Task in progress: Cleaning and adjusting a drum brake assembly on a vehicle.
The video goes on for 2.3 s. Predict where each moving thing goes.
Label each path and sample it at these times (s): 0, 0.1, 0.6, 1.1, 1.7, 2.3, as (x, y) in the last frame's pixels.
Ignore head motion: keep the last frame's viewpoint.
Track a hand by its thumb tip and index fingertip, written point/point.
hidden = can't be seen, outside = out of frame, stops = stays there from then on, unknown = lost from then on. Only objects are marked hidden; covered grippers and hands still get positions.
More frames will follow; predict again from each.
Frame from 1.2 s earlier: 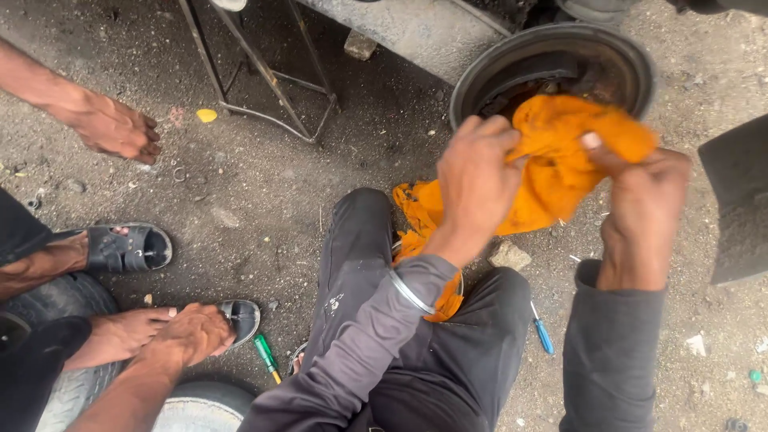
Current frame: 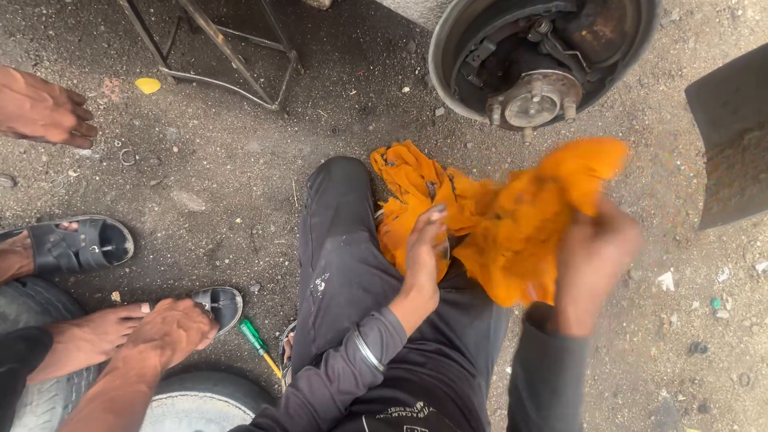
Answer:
orange cloth rag: (510, 226) (469, 220) (440, 220) (441, 216) (540, 179) (599, 121)
left hand: (442, 220)/(448, 205) (422, 223)/(432, 218) (349, 219)/(377, 210) (406, 219)/(441, 224) (432, 254)/(459, 242) (360, 218)/(377, 220)
right hand: (584, 205)/(582, 186) (512, 205)/(515, 192) (422, 231)/(464, 202) (456, 224)/(470, 200) (638, 130)/(648, 106) (656, 105)/(658, 45)

